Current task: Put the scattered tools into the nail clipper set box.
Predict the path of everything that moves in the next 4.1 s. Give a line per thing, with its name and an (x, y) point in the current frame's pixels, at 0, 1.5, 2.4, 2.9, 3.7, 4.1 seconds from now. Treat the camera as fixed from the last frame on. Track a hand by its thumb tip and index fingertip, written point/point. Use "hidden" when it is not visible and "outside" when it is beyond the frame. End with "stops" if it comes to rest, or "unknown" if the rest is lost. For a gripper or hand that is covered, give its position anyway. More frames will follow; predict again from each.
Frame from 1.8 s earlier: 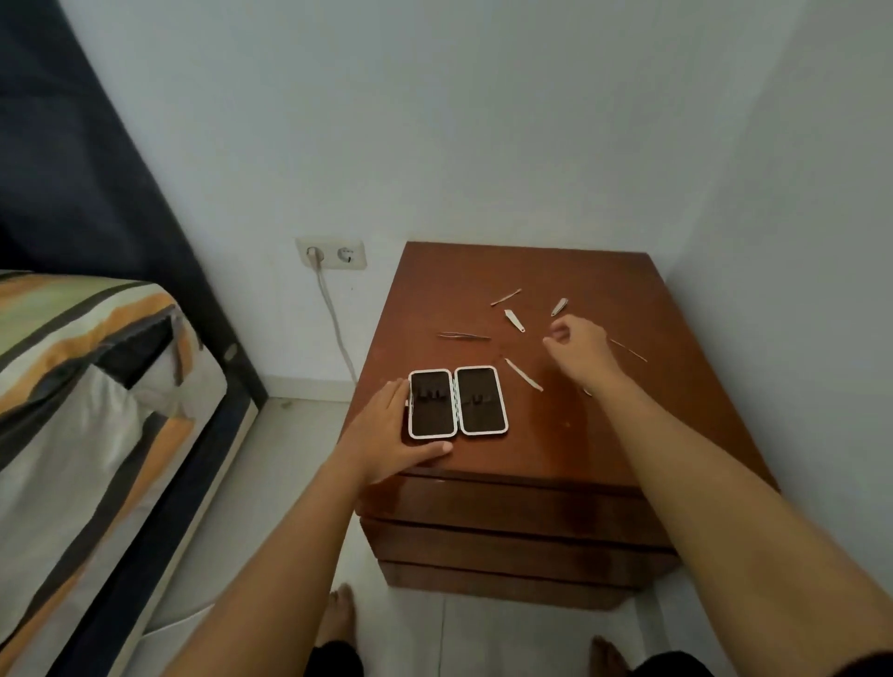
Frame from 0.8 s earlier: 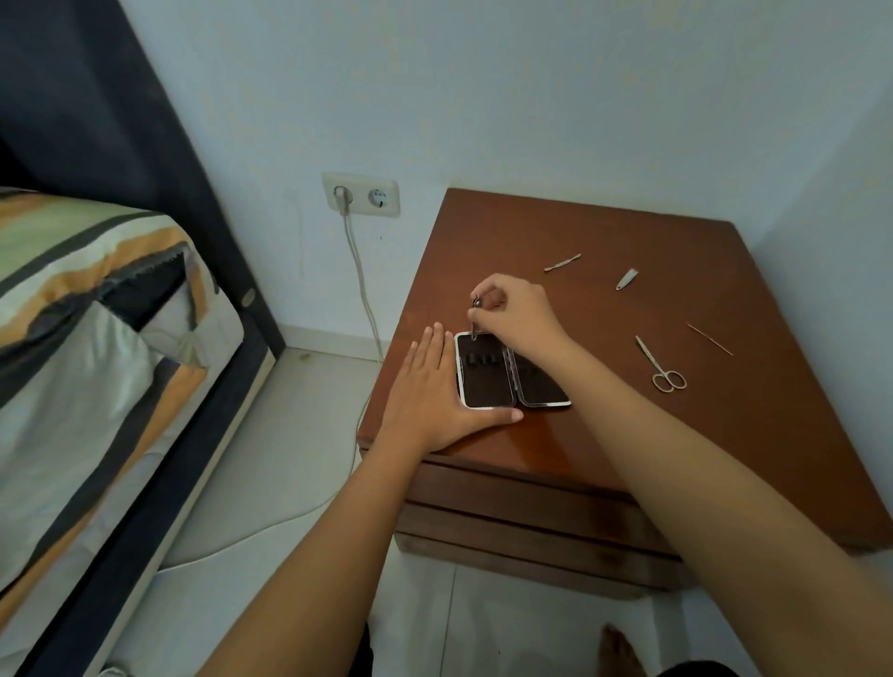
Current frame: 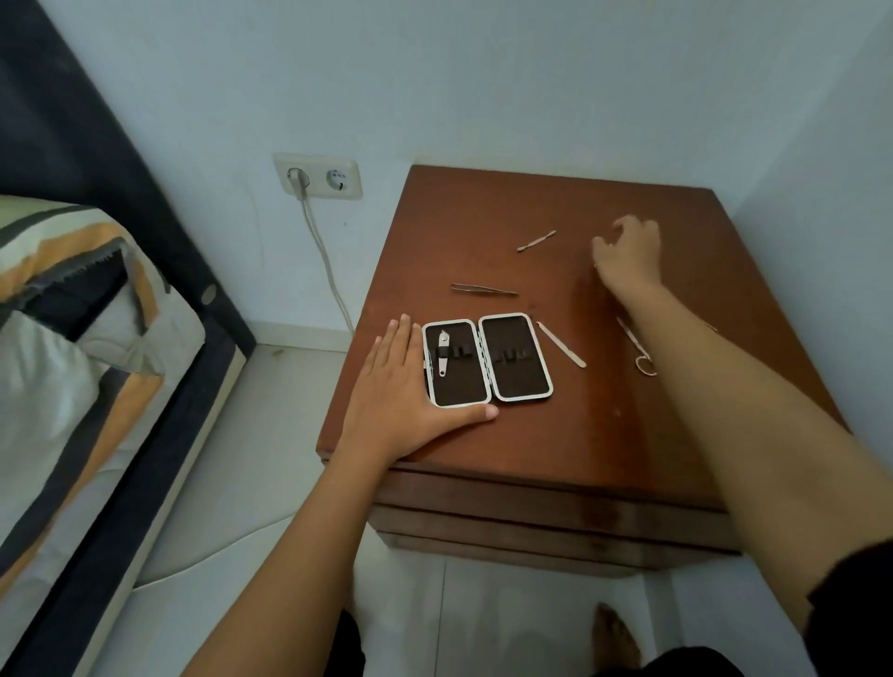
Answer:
silver nail clipper: hidden (463, 325) (470, 353) stops
small silver scissors: (639, 352) (639, 352) (638, 353) (638, 353) (472, 391) (473, 389)
left hand: (495, 410)/(421, 309) (490, 406)/(431, 311) (492, 405)/(434, 318) (488, 401)/(428, 323) (456, 401)/(429, 341) (455, 401)/(430, 341)
right hand: (600, 238)/(613, 228) (467, 322)/(460, 315) (605, 342)/(596, 331) (649, 361)/(647, 375) (489, 400)/(503, 424) (487, 394)/(492, 411)

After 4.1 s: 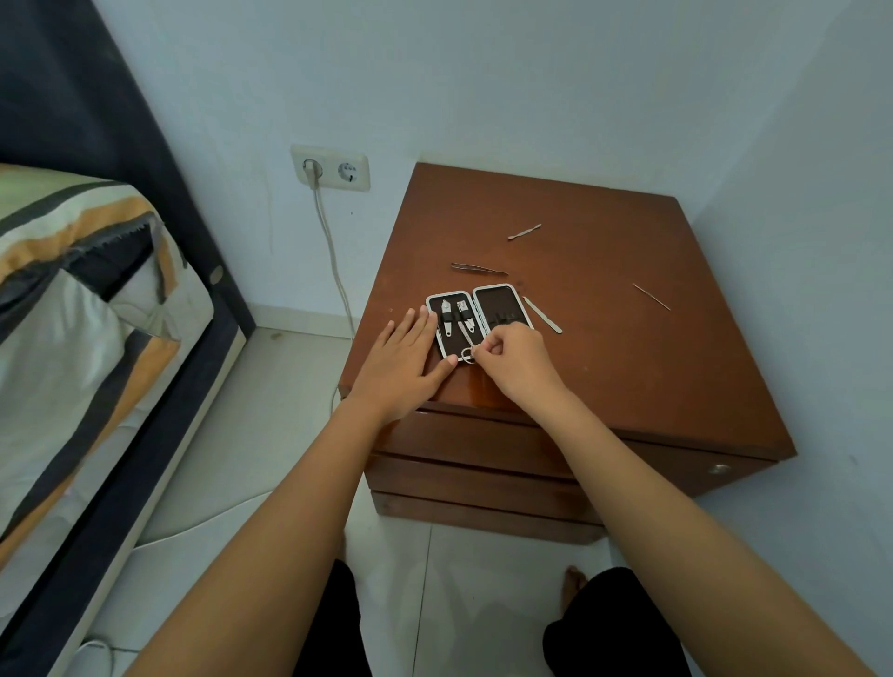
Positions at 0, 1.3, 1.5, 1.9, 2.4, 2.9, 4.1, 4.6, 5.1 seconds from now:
metal tweezers: (479, 268) (499, 260) (502, 267) (498, 291) (501, 305) (504, 320) stops
flat metal nail file: (543, 314) (543, 314) (543, 314) (543, 314) (543, 312) (543, 310) (509, 334) (499, 337) (497, 331)
right hand: (480, 347)/(483, 363) (501, 263)/(498, 250) (502, 275)/(501, 236) (495, 297)/(486, 267) (497, 319)/(497, 287) (555, 322)/(557, 321) (522, 343)/(513, 343) (501, 345)/(502, 331) (506, 353)/(503, 345)

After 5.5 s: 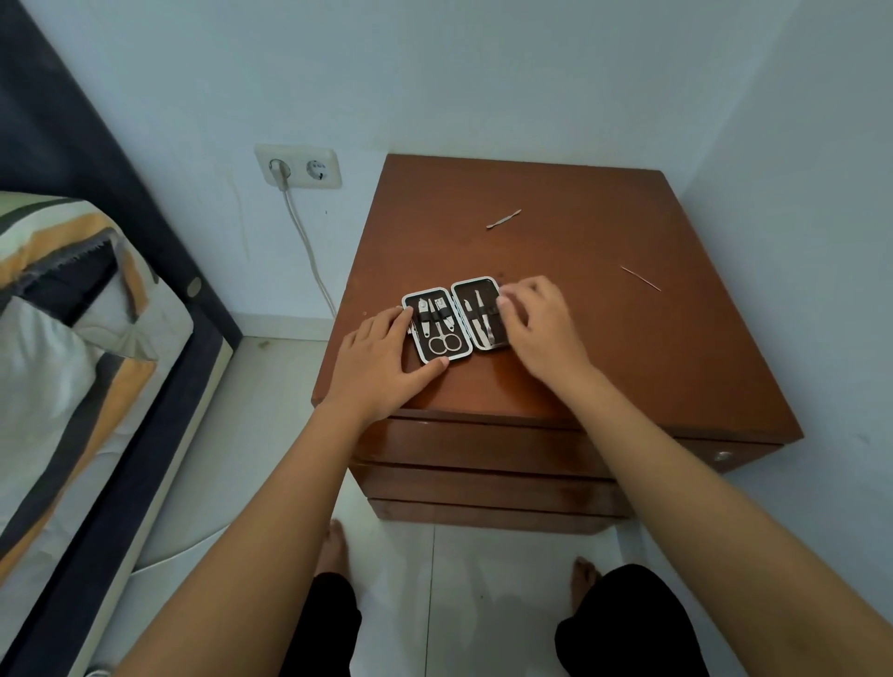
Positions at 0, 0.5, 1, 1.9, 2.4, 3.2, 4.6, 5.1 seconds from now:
metal cuticle pusher: (504, 219) (508, 216) (538, 307) (536, 315) (541, 313) (516, 323) (502, 314) (501, 313)
right hand: (504, 295)/(501, 289) (481, 248)/(482, 226) (551, 335)/(547, 332) (554, 321)/(562, 322) (555, 318)/(567, 326) (527, 336)/(529, 334) (518, 340)/(516, 317) (500, 352)/(493, 330)

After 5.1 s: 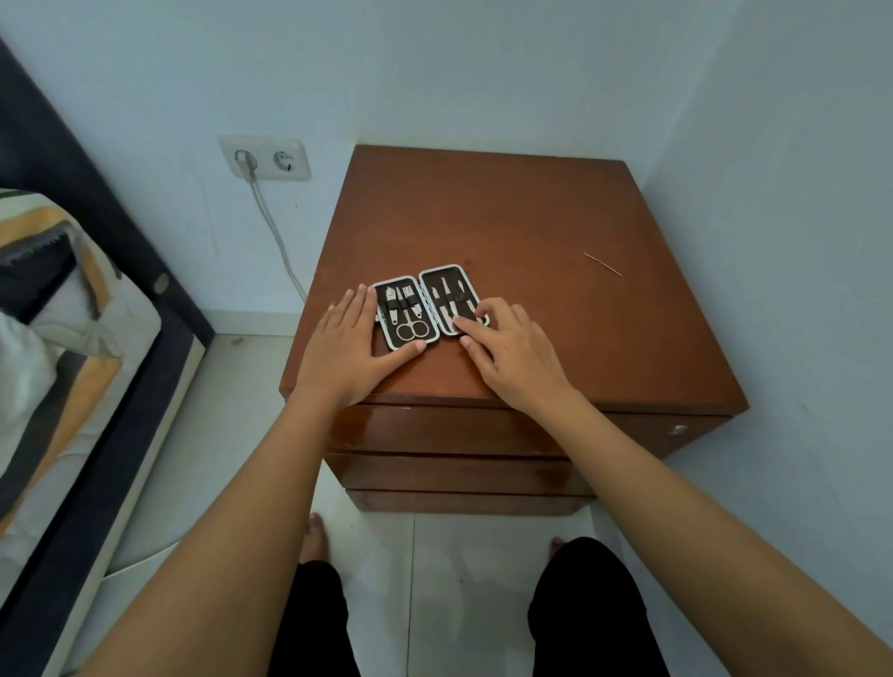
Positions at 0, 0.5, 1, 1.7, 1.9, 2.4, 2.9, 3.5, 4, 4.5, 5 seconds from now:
thin metal ear pick: (603, 264) (603, 264) (553, 283) (518, 317) (503, 313) (468, 309) (459, 311) (466, 313) (463, 315) (460, 309) (458, 307)
right hand: (466, 336)/(460, 316) (576, 292)/(579, 271) (556, 317)/(558, 290) (533, 313)/(530, 320) (519, 312)/(512, 319) (484, 308)/(477, 314) (468, 318)/(468, 306) (479, 329)/(477, 312) (476, 332)/(473, 317) (472, 326)/(464, 300) (472, 326)/(469, 305)

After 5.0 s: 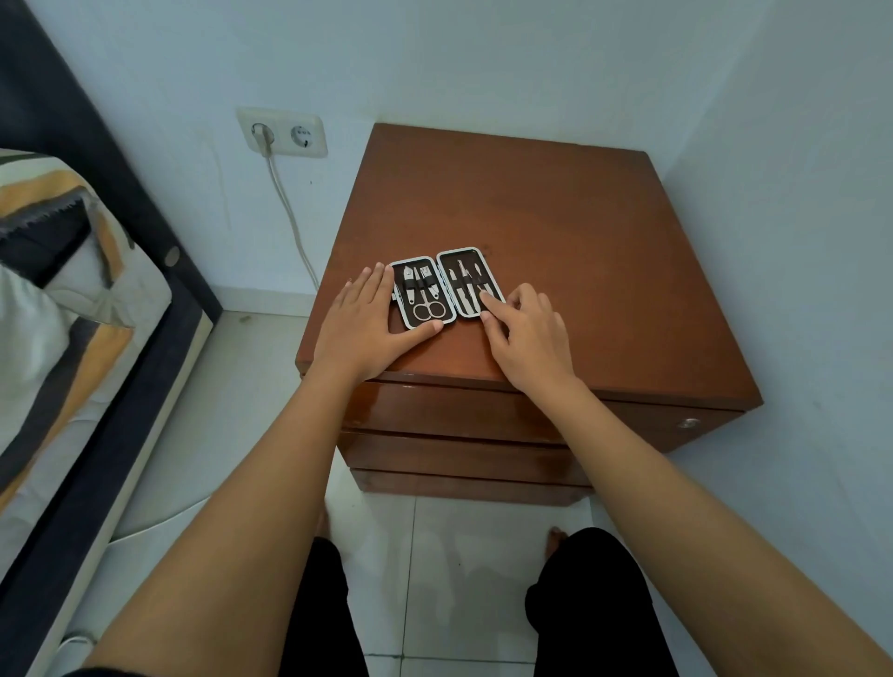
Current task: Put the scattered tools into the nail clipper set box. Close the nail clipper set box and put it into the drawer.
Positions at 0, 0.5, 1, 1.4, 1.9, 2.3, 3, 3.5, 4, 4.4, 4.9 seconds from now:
checkered manicure set case: (446, 288) (447, 286) (455, 283) (482, 294) stops
wooden drawer with lock: (516, 413) (516, 413) (516, 413) (516, 413) (516, 413) (516, 413) (518, 418) (522, 461) (527, 634) (521, 628) (521, 628)
left hand: (439, 322)/(389, 259) (445, 321)/(398, 247) (470, 321)/(412, 267) (460, 320)/(444, 295) (462, 300)/(436, 277) (452, 297)/(431, 275) (295, 362)/(315, 369) (294, 419)/(289, 406) (228, 635)/(228, 593) (259, 553)/(241, 513) (427, 316)/(389, 274)
right hand: (489, 309)/(486, 288) (510, 295)/(506, 311) (525, 279)/(520, 283) (535, 264)/(515, 263) (510, 296)/(511, 290) (507, 303)/(511, 297) (751, 413)/(762, 403) (770, 469)/(762, 455) outside/(842, 654) (827, 591)/(827, 562) (508, 331)/(521, 275)

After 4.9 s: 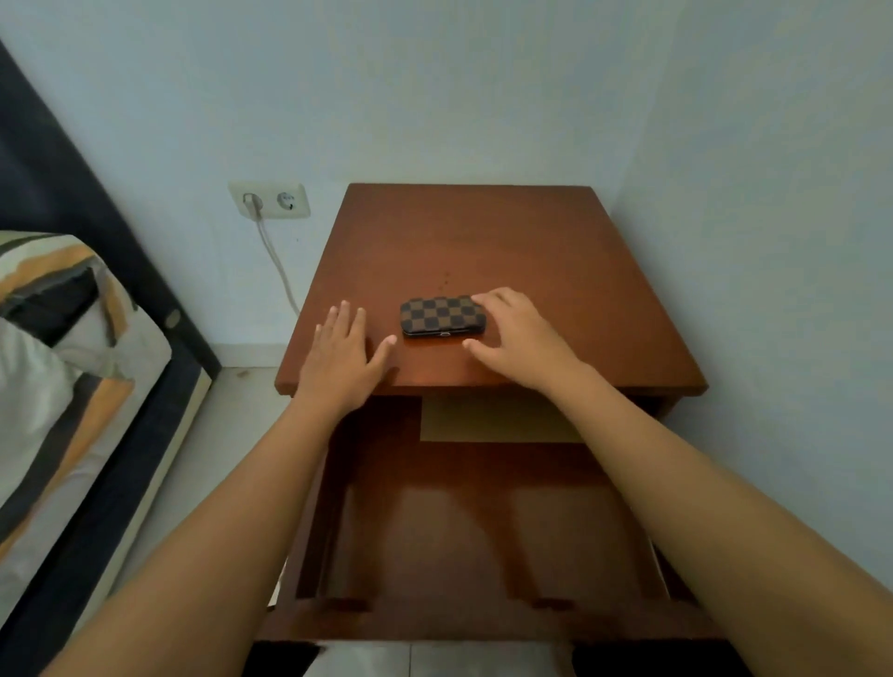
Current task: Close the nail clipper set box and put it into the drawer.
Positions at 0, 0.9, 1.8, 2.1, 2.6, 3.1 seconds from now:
checkered manicure set case: (442, 315) (439, 481) (478, 463) (478, 463) (478, 463) hidden
wooden drawer with lock: (488, 621) (488, 621) (507, 624) (501, 608) (491, 484) (486, 425)
left hand: (392, 333)/(358, 301) (396, 351)/(365, 314) (435, 634)/(427, 562) (424, 628)/(425, 584) (430, 475)/(426, 448) (428, 401)/(412, 372)
right hand: (462, 338)/(470, 289) (418, 513)/(423, 443) (528, 652)/(518, 594) (549, 630)/(536, 597) (527, 476)/(520, 455) (522, 405)/(526, 373)

